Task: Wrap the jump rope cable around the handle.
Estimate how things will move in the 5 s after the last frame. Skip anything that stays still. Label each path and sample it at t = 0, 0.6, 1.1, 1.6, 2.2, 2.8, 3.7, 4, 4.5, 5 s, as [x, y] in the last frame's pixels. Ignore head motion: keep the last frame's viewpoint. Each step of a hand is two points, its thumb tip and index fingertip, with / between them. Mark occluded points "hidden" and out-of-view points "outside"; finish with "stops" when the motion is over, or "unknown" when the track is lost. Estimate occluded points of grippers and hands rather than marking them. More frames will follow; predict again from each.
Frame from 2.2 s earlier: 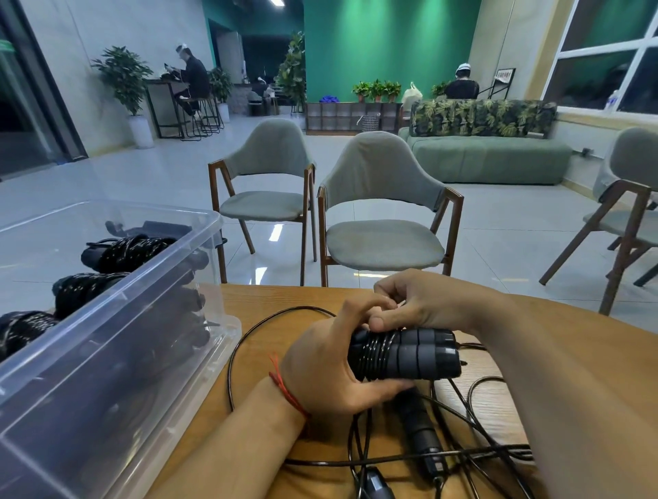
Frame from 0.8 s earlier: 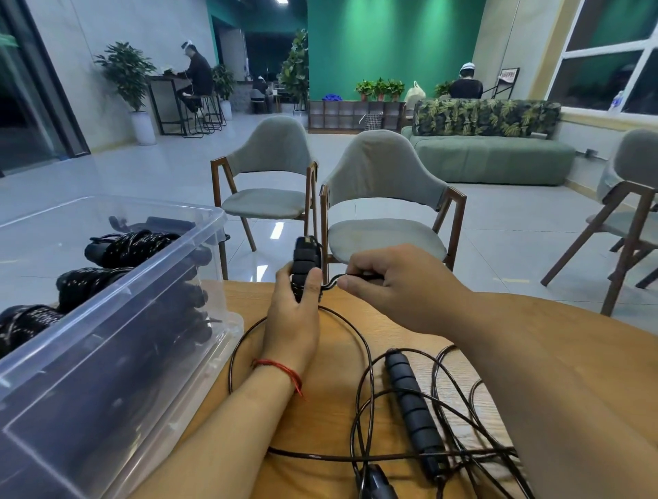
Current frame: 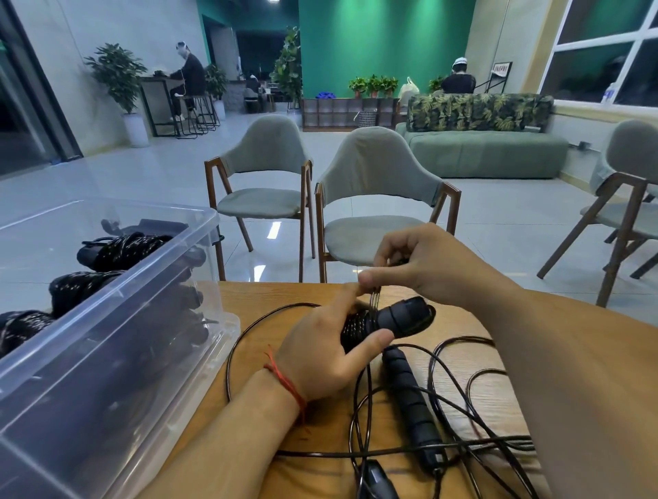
black jump rope with foam handles: [378, 322] [363, 296] [315, 282] [329, 277] [343, 282] [332, 289] [323, 273] [334, 284] [330, 277] [326, 268]
left hand: [386, 331]/[377, 285] [350, 299]/[357, 285] [294, 263]/[318, 268] [315, 284]/[330, 250] [361, 301]/[338, 263] [307, 261]/[369, 280] [350, 287]/[319, 252] [316, 265]/[344, 267] [306, 259]/[354, 267] [323, 268]/[317, 245]
right hand: [360, 276]/[381, 275] [371, 288]/[368, 290] [353, 272]/[358, 299] [322, 289]/[344, 297] [346, 276]/[346, 277] [354, 271]/[349, 285] [336, 274]/[336, 284] [350, 261]/[344, 269] [353, 266]/[353, 272] [348, 262]/[349, 285]

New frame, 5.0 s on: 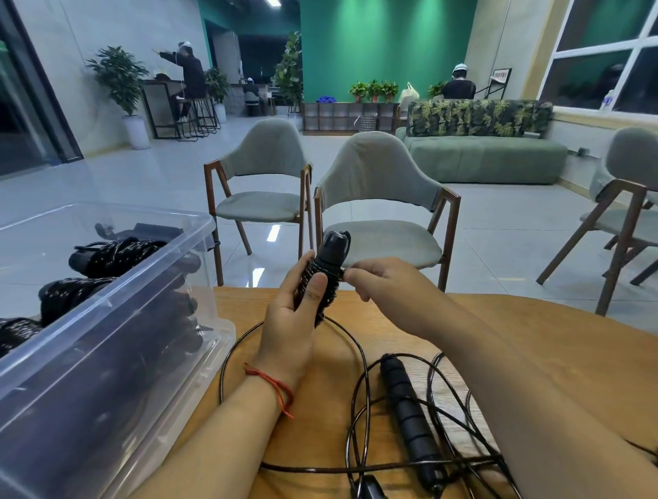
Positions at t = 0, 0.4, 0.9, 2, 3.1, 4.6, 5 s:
black jump rope with foam handles: [323, 276] [329, 286] [336, 290] [333, 275] [341, 278] [345, 270] [343, 275]
left hand: [320, 275]/[315, 252] [355, 297]/[320, 262] [354, 301]/[325, 265] [343, 294]/[324, 253] [326, 280]/[352, 280] [318, 280]/[327, 269] [323, 279]/[351, 282]
right hand: [346, 269]/[346, 293] [333, 266]/[344, 292] [334, 272]/[352, 302] [359, 262]/[353, 280] [357, 261]/[352, 268] [359, 250]/[355, 257] [363, 263]/[354, 263]

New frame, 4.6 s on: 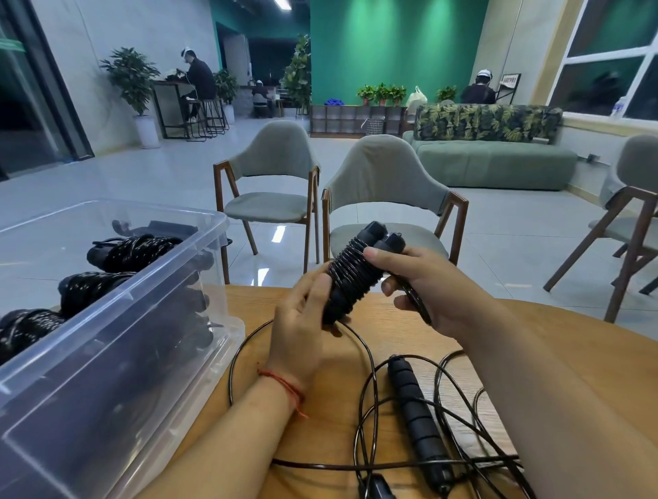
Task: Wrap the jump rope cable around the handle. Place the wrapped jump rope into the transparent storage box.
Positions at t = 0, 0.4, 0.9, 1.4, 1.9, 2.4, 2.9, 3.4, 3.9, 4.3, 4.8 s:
black jump rope with foam handles: [355, 271] [353, 276] [342, 263] [340, 256] [354, 240] [302, 198] [13, 118] outside outside outside outside
left hand: [328, 280]/[337, 270] [334, 279]/[360, 283] [340, 278]/[341, 269] [340, 293]/[311, 242] [329, 262]/[326, 250] [268, 226]/[302, 220] outside outside outside outside outside
right hand: [369, 251]/[365, 259] [373, 264]/[364, 264] [374, 255]/[354, 256] [348, 264]/[335, 261] [356, 239]/[349, 236] [314, 202]/[306, 191] [81, 133]/[122, 121] outside/[25, 203] outside outside outside

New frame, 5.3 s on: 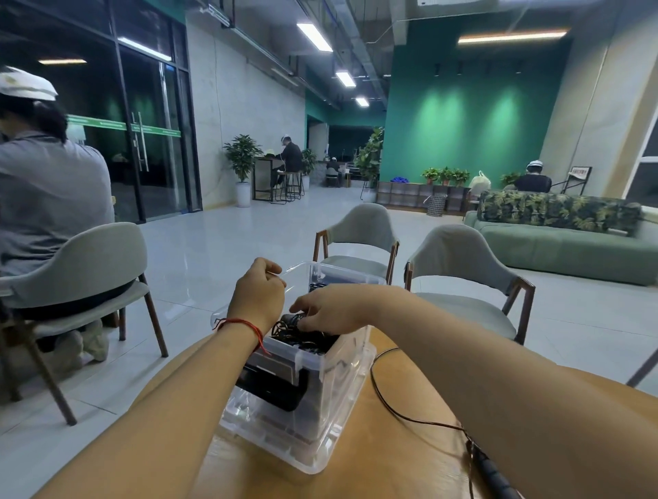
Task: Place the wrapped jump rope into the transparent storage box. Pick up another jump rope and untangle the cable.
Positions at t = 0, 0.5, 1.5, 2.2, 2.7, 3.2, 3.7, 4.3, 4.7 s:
black jump rope with foam handles: [475, 453] [475, 453] [475, 453] [518, 495] [524, 494] [507, 487] [442, 456] [376, 461] [403, 424]
left hand: [267, 278]/[277, 270] [363, 287]/[372, 276] [484, 444]/[483, 431] [609, 256]/[594, 255] [606, 283]/[627, 309] [489, 233]/[510, 244] [486, 259]/[507, 275] [445, 280]/[464, 297] [386, 336]/[388, 350]
right hand: [297, 319]/[292, 307] [389, 306]/[380, 295] [604, 484]/[571, 437] [657, 258]/[645, 270] [624, 238]/[600, 241] [588, 376]/[583, 385] [463, 392]/[459, 439] [343, 425]/[344, 443] [399, 343]/[392, 343]

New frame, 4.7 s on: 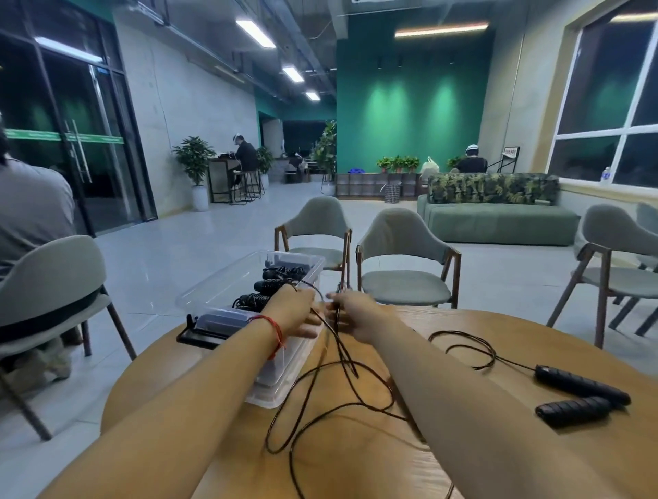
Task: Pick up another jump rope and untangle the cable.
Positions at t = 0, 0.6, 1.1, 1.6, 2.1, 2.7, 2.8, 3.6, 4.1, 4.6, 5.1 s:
black jump rope with foam handles: [344, 365] [403, 356] [396, 354] [370, 322] [402, 356] [397, 303] [393, 293] [366, 265] [359, 312] [375, 320] [383, 319]
left hand: [314, 293]/[318, 304] [360, 237]/[362, 241] [381, 217]/[389, 234] [378, 281]/[381, 297] [434, 277]/[450, 295] [422, 253]/[420, 270] [409, 238]/[411, 255] [374, 209]/[377, 223] [382, 268]/[376, 275] [359, 284]/[362, 282] [358, 283]/[363, 280]
right hand: [330, 300]/[325, 302] [389, 192]/[377, 196] [418, 151]/[399, 157] [487, 122]/[464, 125] [442, 174]/[431, 174] [406, 208]/[401, 209] [401, 224]/[396, 238] [398, 290]/[393, 314] [419, 281]/[423, 283] [418, 304]/[424, 306] [397, 307]/[396, 315]

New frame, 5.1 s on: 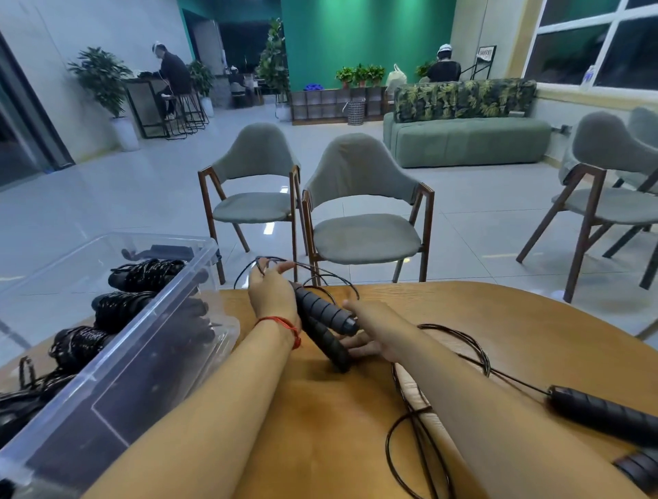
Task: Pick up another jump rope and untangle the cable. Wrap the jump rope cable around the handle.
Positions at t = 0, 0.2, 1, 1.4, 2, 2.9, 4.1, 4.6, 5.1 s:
black jump rope with foam handles: [324, 324] [323, 344] [320, 356] [335, 314] [358, 301] [369, 293] [357, 297] stops
left hand: [282, 272]/[291, 266] [297, 296]/[318, 295] [304, 288]/[307, 275] [309, 251]/[323, 257] [323, 294]/[345, 329] [358, 322]/[360, 338] [338, 308]/[352, 303] [330, 304]/[352, 300] [338, 309]/[348, 296]
right hand: [344, 305]/[343, 317] [333, 326]/[327, 332] [316, 286]/[308, 309] [329, 309]/[321, 301] [355, 293]/[348, 285] [369, 282]/[359, 277] [353, 289]/[343, 280] [357, 286]/[339, 283] [350, 291]/[344, 284]

